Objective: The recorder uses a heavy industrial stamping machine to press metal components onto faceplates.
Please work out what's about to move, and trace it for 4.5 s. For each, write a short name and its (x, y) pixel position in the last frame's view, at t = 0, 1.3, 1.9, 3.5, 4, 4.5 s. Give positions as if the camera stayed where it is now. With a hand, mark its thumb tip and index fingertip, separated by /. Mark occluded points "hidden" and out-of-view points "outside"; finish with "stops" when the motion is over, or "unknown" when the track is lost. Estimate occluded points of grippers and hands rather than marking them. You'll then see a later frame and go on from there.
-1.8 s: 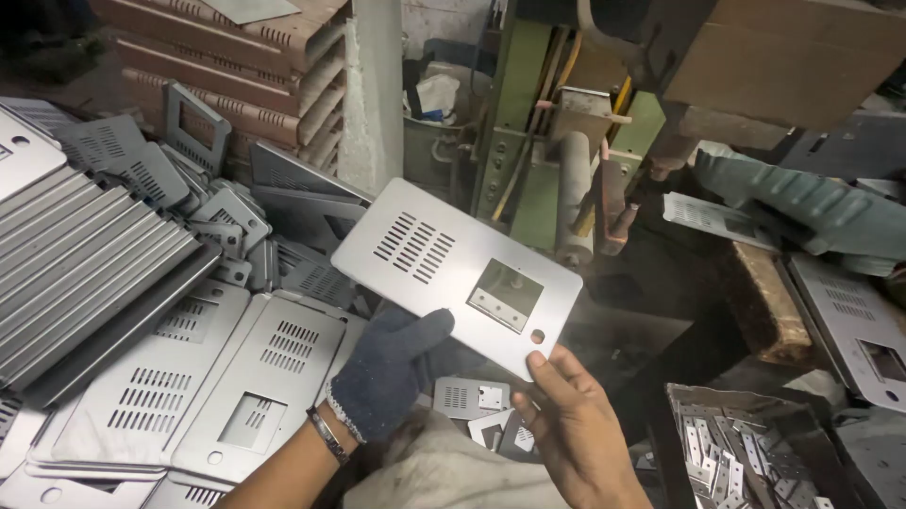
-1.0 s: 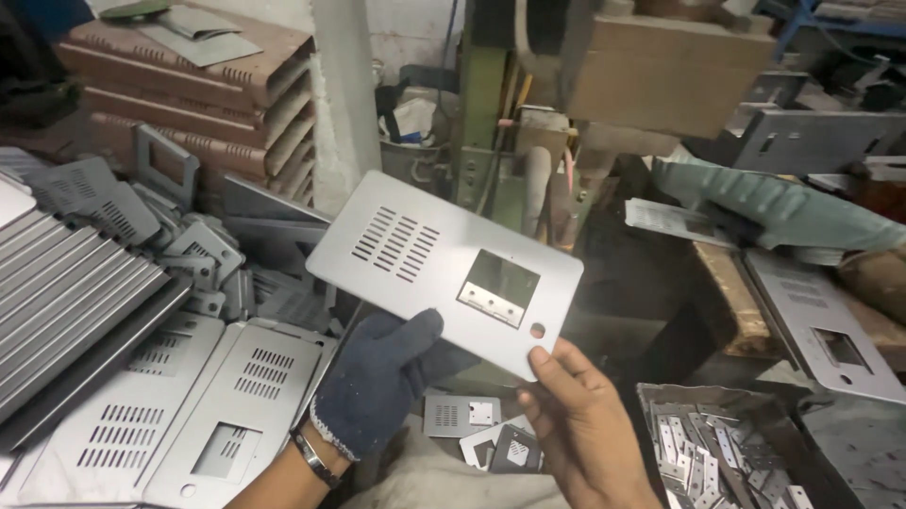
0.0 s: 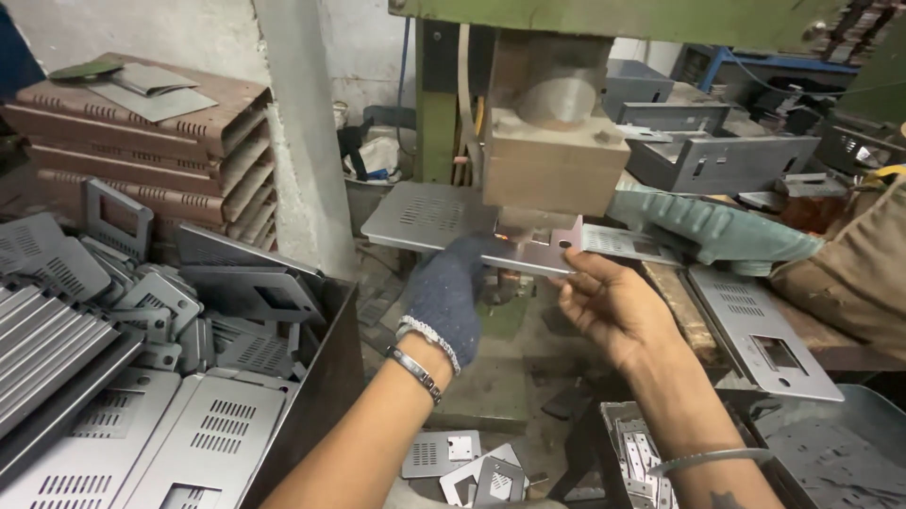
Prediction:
slotted silver faceplate: (474, 229) (486, 229) (459, 215) hidden hidden (486, 413)
small metal hinge: (521, 240) (526, 239) (504, 228) hidden hidden (455, 431)
left hand: (486, 239)/(507, 242) (438, 253)/(436, 229) (394, 212)/(409, 206) (447, 446)/(458, 434) unknown
right hand: (577, 255)/(573, 255) (591, 261)/(584, 262) (557, 245)/(552, 247) (774, 457)/(827, 445) (802, 481)/(820, 454) (743, 413)/(743, 410)

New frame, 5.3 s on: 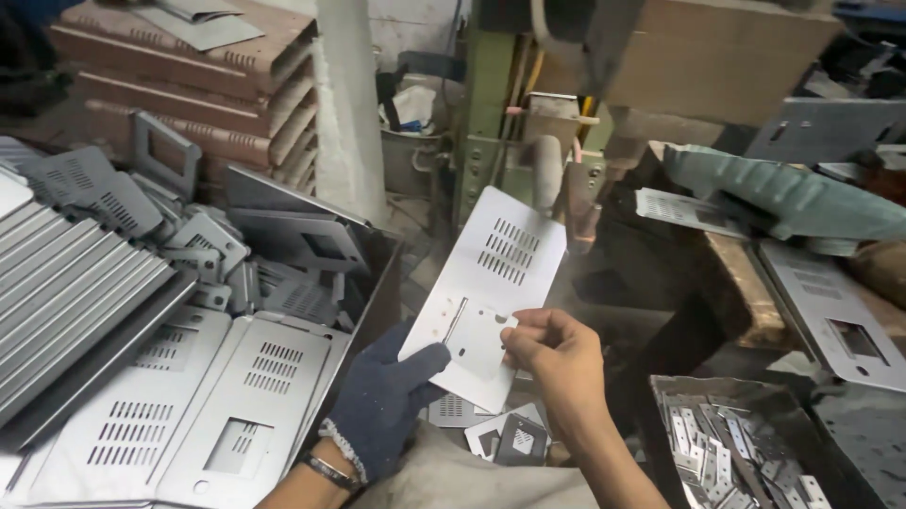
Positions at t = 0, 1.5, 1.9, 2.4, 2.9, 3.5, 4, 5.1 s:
slotted silver faceplate: (484, 294) (506, 324) (576, 365) (608, 215) (597, 219) (603, 198) (604, 215) (604, 209)
small metal hinge: (454, 321) (472, 339) (536, 372) (570, 216) (569, 207) (567, 204) (573, 209) hidden
small square metal cover plate: (483, 339) (496, 358) (564, 396) (602, 233) (605, 223) (600, 214) (609, 217) (609, 208)
left hand: (437, 351)/(444, 320) (460, 368)/(463, 347) (531, 477)/(536, 448) (574, 254)/(574, 235) (567, 223)/(569, 214) (551, 219)/(560, 228) (555, 213)/(565, 227) (565, 195)/(572, 216)
right hand: (508, 335)/(513, 322) (533, 345)/(536, 340) (603, 389)/(603, 382) (638, 218)/(638, 214) (634, 203)/(627, 191) (639, 193)/(624, 196) (648, 195)/(629, 200) (645, 197)/(635, 202)

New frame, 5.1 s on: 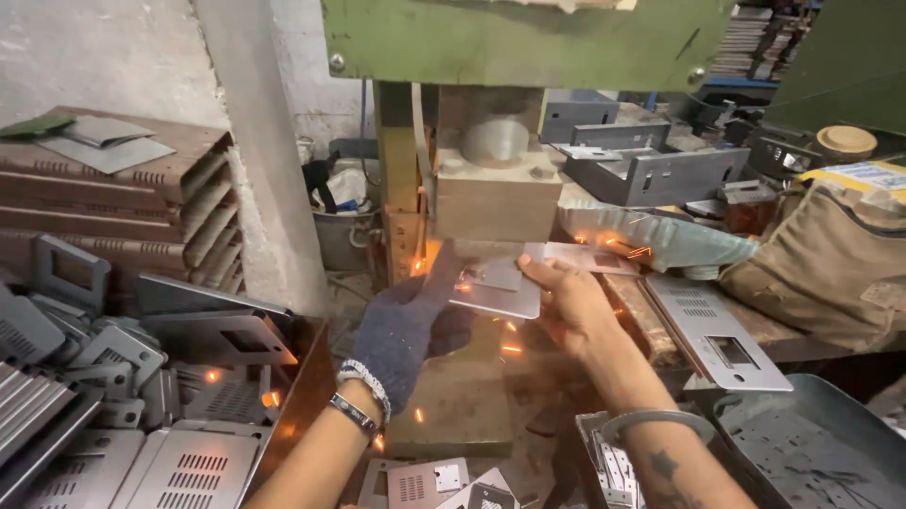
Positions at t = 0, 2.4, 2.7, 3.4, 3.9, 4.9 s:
slotted silver faceplate: (191, 475) (193, 339) (322, 346) (356, 367) (366, 372) (361, 365)
small metal hinge: hidden hidden hidden (433, 374) (410, 405) (408, 394)
left hand: (447, 270)/(460, 286) (197, 375)/(228, 341) (327, 382)/(358, 354) (366, 421)/(388, 406) (374, 433)/(399, 421) (353, 413)/(368, 387)

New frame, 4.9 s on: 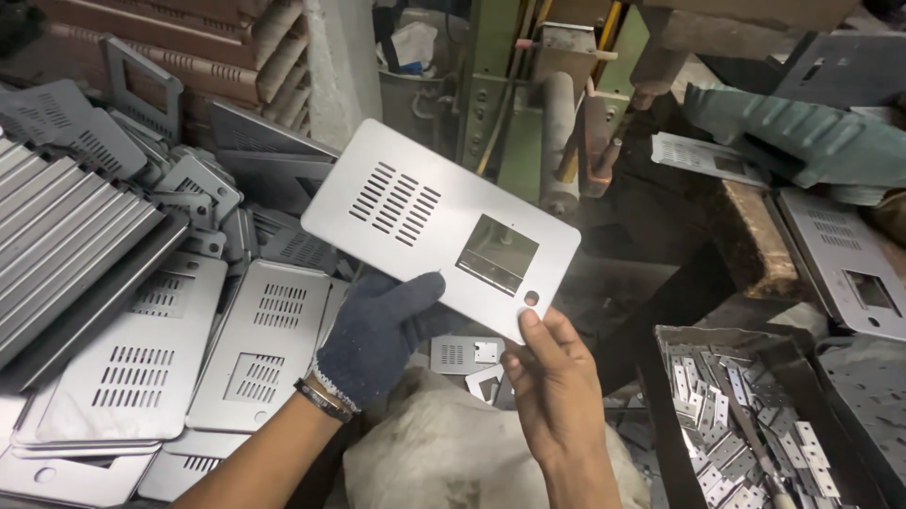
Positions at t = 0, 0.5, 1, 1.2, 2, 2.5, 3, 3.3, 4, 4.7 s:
slotted silver faceplate: (440, 230) (441, 226) (459, 220) (472, 212) (547, 118) (550, 120) (563, 121) (566, 121) (556, 107) (525, 114)
small metal hinge: (488, 271) (490, 271) (523, 256) (540, 246) (614, 124) (614, 130) (625, 128) (635, 130) (621, 114) (574, 137)
left hand: (430, 278)/(446, 255) (430, 277)/(442, 247) (451, 266)/(471, 249) (463, 257)/(477, 238) (558, 122)/(562, 124) (470, 114)/(492, 110) (483, 149)/(485, 109) (473, 115)/(483, 111) (477, 136)/(479, 112) (437, 123)/(442, 104)
right hand: (530, 316)/(525, 308) (533, 315)/(525, 308) (579, 299)/(565, 293) (604, 288)/(588, 286) (673, 155)/(666, 158) (683, 158)/(675, 155) (691, 170)/(677, 172) (695, 170)/(684, 172) (686, 157)/(676, 159) (646, 155)/(630, 161)

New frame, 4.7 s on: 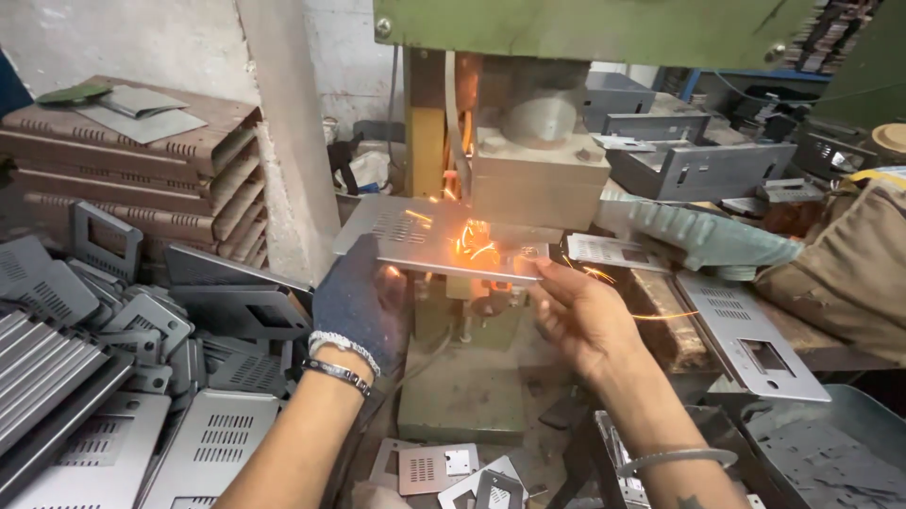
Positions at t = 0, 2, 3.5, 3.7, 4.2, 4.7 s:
slotted silver faceplate: (446, 240) (477, 413) (459, 368) (457, 377) (449, 374) (483, 404)
small metal hinge: (488, 254) (445, 432) (436, 392) (437, 395) (426, 393) (446, 414)
small square metal cover plate: hidden (676, 412) (459, 396) (458, 401) (451, 402) (472, 430)
left hand: (371, 255)/(377, 238) outside/(432, 476) (412, 425)/(430, 398) (415, 428)/(429, 406) (405, 425)/(427, 394) (415, 434)/(440, 416)
right hand: (549, 263)/(541, 268) (707, 408)/(709, 404) (457, 425)/(461, 392) (489, 379)/(488, 352) (466, 429)/(461, 398) (511, 412)/(504, 403)

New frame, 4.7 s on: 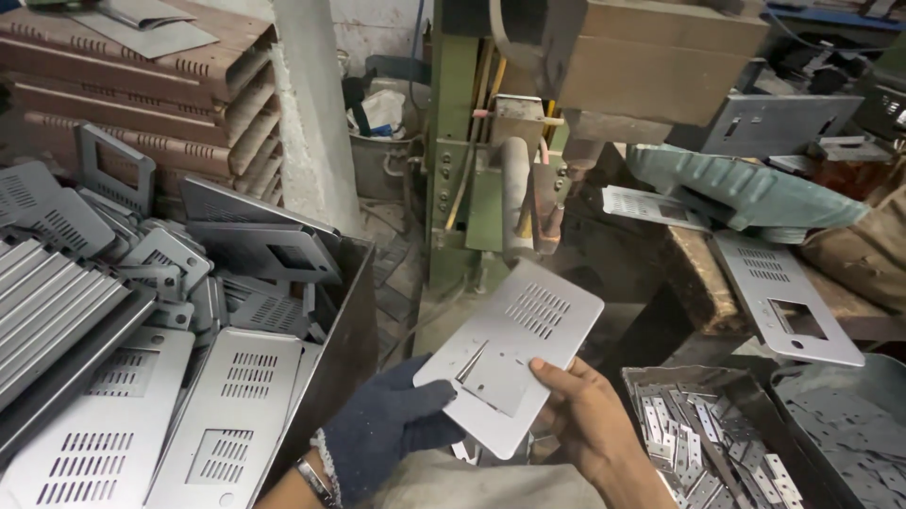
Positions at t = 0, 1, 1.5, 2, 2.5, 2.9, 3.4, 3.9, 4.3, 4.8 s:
slotted silver faceplate: (511, 353) (511, 356) (510, 356) (510, 357) (539, 363) (634, 304) (582, 216) (580, 228) (586, 209) (577, 207)
small metal hinge: (471, 362) (468, 362) (469, 361) (467, 362) (491, 369) (577, 306) (547, 211) (544, 218) (550, 206) (541, 206)
small square metal cover plate: (498, 379) (490, 386) (489, 384) (489, 385) (514, 396) (605, 335) (574, 228) (576, 229) (579, 220) (572, 218)
left hand: (442, 381)/(465, 364) (448, 390)/(451, 372) (449, 386)/(451, 373) (450, 389)/(446, 370) (476, 466)/(470, 441) (555, 339)/(554, 330) (536, 226)/(537, 237) (521, 234)/(534, 241) (514, 222)/(522, 222) (509, 217)/(517, 220)
right hand: (538, 363)/(530, 354) (532, 386)/(528, 375) (531, 376)/(525, 365) (531, 379)/(526, 370) (555, 387)/(550, 377) (655, 330)/(646, 313) (612, 219)/(629, 212) (615, 221)/(617, 213) (622, 207)/(616, 202) (614, 207)/(611, 208)

